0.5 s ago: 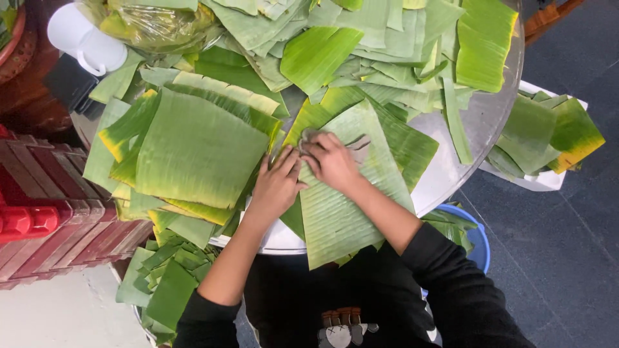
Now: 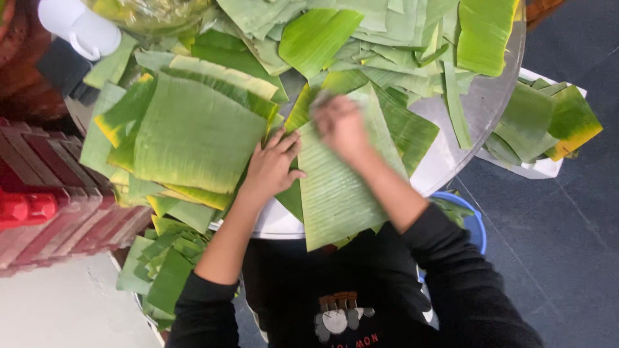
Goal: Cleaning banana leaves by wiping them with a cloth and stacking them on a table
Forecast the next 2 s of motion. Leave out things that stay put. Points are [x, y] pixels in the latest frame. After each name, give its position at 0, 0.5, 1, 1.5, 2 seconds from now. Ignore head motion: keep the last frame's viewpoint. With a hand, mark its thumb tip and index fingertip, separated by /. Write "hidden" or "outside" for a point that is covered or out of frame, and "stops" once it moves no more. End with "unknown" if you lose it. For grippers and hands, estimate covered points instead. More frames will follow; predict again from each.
small grey cloth: [327, 108] [332, 106] [320, 132] [324, 140] [338, 211]
pale green ribbed banana leaf piece: [348, 171] [354, 159] [355, 151] stops
left hand: [304, 177]/[299, 145] [307, 164]/[300, 129] [306, 166]/[299, 129] [309, 180]/[295, 131] [309, 181]/[295, 128]
right hand: [317, 117]/[319, 119] [322, 113]/[324, 114] [310, 147]/[308, 145] [313, 161]/[304, 160] [328, 233]/[321, 235]

